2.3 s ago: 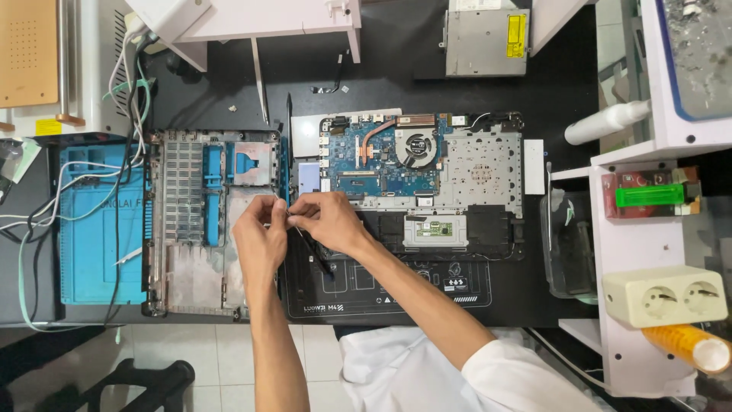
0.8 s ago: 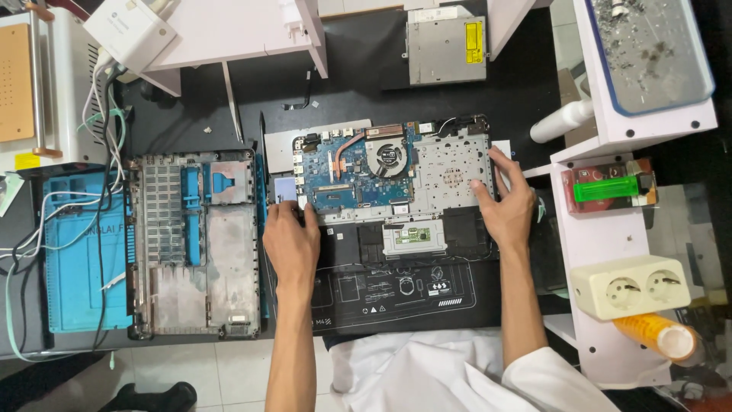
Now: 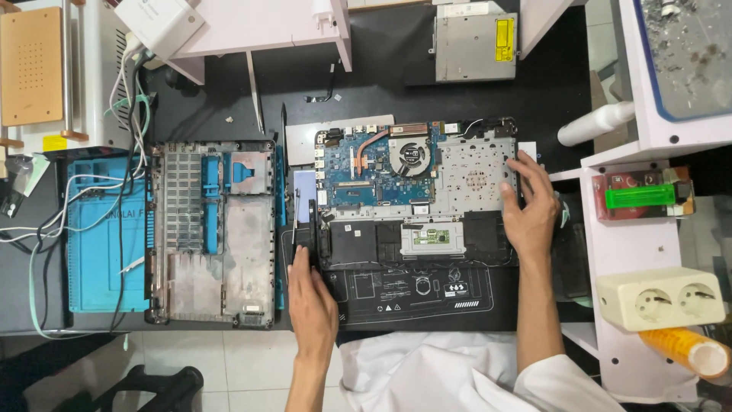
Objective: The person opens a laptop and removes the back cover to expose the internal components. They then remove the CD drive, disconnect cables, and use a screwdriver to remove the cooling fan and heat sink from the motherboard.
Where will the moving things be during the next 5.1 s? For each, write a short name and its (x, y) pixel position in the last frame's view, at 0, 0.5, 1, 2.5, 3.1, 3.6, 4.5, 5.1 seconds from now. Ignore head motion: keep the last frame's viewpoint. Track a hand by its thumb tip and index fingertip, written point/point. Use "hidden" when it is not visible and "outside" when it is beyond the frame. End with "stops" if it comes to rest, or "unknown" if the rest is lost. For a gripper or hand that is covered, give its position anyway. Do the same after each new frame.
black-handled screwdriver: (295, 232) (295, 232) (295, 232) (374, 221) (300, 236) (267, 236) (282, 233) (280, 235)
left hand: (315, 274)/(304, 249) (320, 271)/(311, 243) (308, 258)/(304, 242) (372, 235)/(367, 229) (307, 240)/(300, 235) (276, 240)/(270, 236) (288, 238)/(284, 235) (285, 241)/(283, 237)
right hand: (503, 187)/(509, 163) (505, 185)/(507, 163) (507, 182)/(505, 160) (387, 219)/(386, 207) (325, 215)/(329, 214) (287, 219)/(289, 209) (286, 209)/(292, 210) (288, 206)/(295, 211)

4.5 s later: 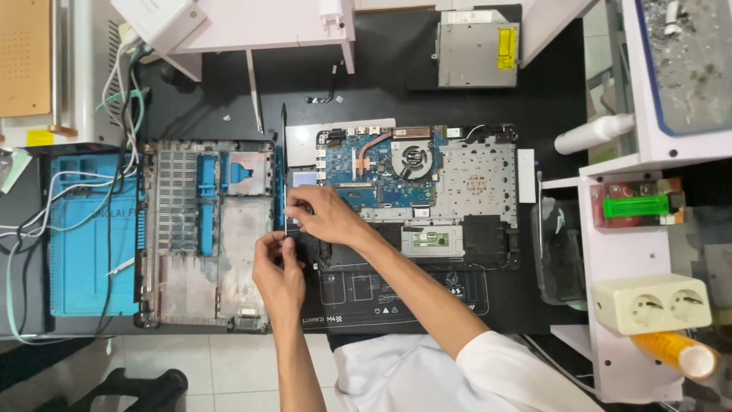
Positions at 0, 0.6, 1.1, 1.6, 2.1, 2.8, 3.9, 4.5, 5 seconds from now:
black-handled screwdriver: (286, 235) (287, 236) (276, 241) (284, 238) (282, 236) (277, 236) (268, 241) (265, 253) (251, 238)
left hand: (289, 239)/(285, 236) (286, 243)/(284, 238) (276, 245)/(272, 241) (285, 244)/(282, 238) (283, 243)/(278, 238) (277, 241)/(274, 236) (263, 253)/(261, 245) (259, 268)/(256, 259) (250, 255)/(249, 245)
right hand: (288, 210)/(294, 210) (290, 207)/(296, 212) (286, 220)/(286, 215) (284, 221)/(292, 218) (284, 219)/(287, 219) (287, 225)/(292, 223) (286, 208)/(293, 213) (288, 203)/(287, 205) (293, 220)/(284, 195)

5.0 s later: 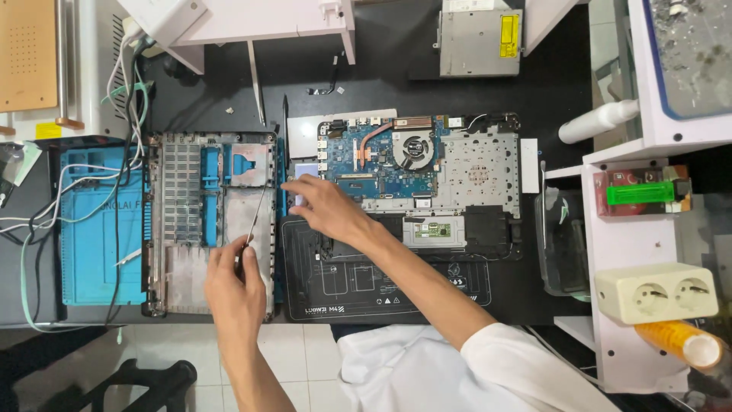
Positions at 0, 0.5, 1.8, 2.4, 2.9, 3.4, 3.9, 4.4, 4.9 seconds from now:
black-handled screwdriver: (250, 232) (360, 177) hidden hidden hidden hidden hidden (373, 156) (293, 203)
left hand: (247, 249)/(246, 239) (350, 184)/(342, 181) (401, 156)/(403, 150) (402, 148)/(402, 152) (396, 145)/(394, 141) (397, 149)/(400, 136) (387, 143)/(389, 134) (369, 152)/(359, 141) (272, 208)/(266, 203)
right hand: (291, 214)/(282, 189) (409, 183)/(410, 149) (409, 183)/(417, 148) (411, 183)/(416, 148) (410, 180)/(416, 146) (410, 182)/(417, 148) (409, 182)/(414, 147) (408, 186)/(412, 152) (356, 193)/(354, 185)

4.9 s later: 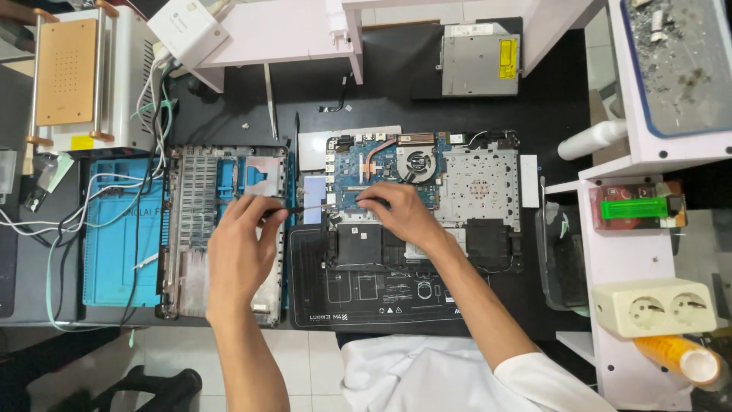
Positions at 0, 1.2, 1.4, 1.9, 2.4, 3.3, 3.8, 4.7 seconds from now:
black-handled screwdriver: (302, 208) (400, 138) (414, 130) (421, 127) hidden hidden hidden hidden
left hand: (283, 212)/(277, 208) (390, 137)/(383, 137) (403, 134)/(400, 131) (409, 130)/(405, 128) (430, 114)/(436, 109) (454, 103)/(453, 102) (447, 112)/(452, 101) (439, 111)/(436, 108)
right hand: (362, 202)/(360, 194) (433, 177)/(445, 149) (432, 178)/(444, 150) (429, 178)/(445, 151) (431, 180)/(443, 152) stops

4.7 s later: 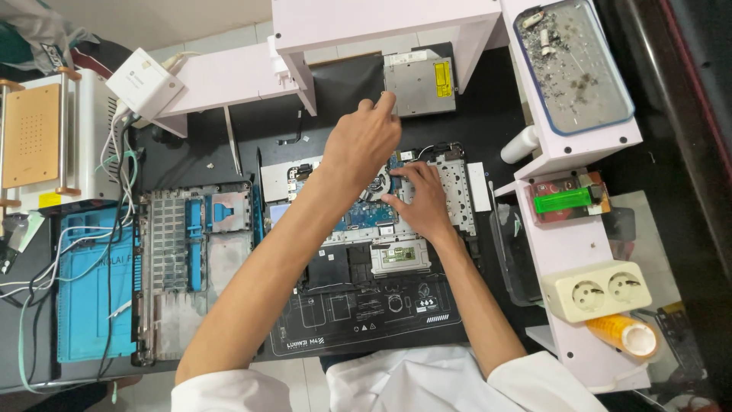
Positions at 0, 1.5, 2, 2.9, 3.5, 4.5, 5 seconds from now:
black-handled screwdriver: hidden (214, 256) (256, 224) (325, 172) (316, 173) (325, 176) (326, 175)
left hand: (378, 134)/(375, 131) (206, 263)/(212, 272) (244, 252)/(260, 263) (320, 193)/(338, 204) (313, 192)/(335, 205) (325, 193)/(344, 201) (326, 196)/(343, 190)
right hand: (385, 200)/(395, 174) (282, 233)/(266, 207) (362, 200)/(369, 171) (402, 193)/(404, 155) (406, 193)/(410, 151) (395, 200)/(385, 168) (389, 201)/(384, 162)

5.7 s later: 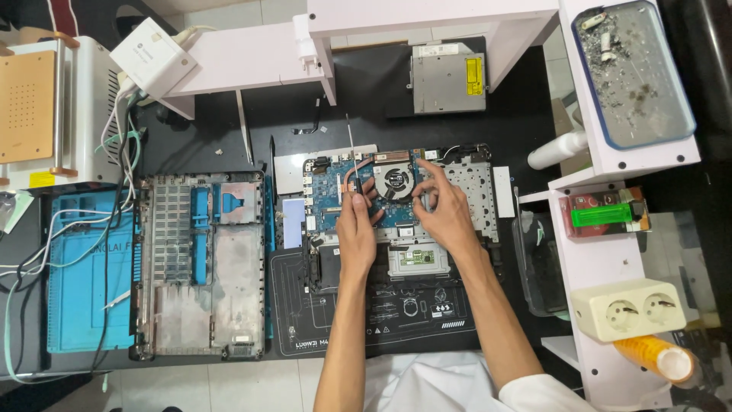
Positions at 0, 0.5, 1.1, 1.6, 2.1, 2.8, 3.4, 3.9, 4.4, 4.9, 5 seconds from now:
black-handled screwdriver: (356, 173) (357, 172) (359, 173) (361, 173) (361, 173) (350, 175) (235, 240) (225, 256) (347, 161) (416, 71) (417, 65)
laptop cooling fan: (393, 181) (393, 180) (393, 181) (394, 180) (393, 179) (385, 180) (276, 233) (273, 248) (390, 169) (448, 86) (447, 78)
left hand: (356, 195)/(370, 205) (357, 195)/(370, 189) (359, 194)/(373, 199) (361, 196)/(373, 193) (361, 195)/(371, 186) (350, 195)/(364, 195) (240, 256)/(259, 258) (234, 275)/(255, 275) (344, 180)/(363, 191) (414, 80)/(421, 97) (414, 74)/(421, 93)
right hand: (416, 203)/(419, 159) (419, 205)/(422, 159) (417, 205)/(423, 156) (415, 202)/(425, 158) (416, 203)/(424, 159) (400, 190)/(407, 168) (294, 245)/(297, 215) (291, 254)/(293, 230) (403, 181)/(412, 161) (459, 103)/(469, 79) (456, 95)/(470, 68)

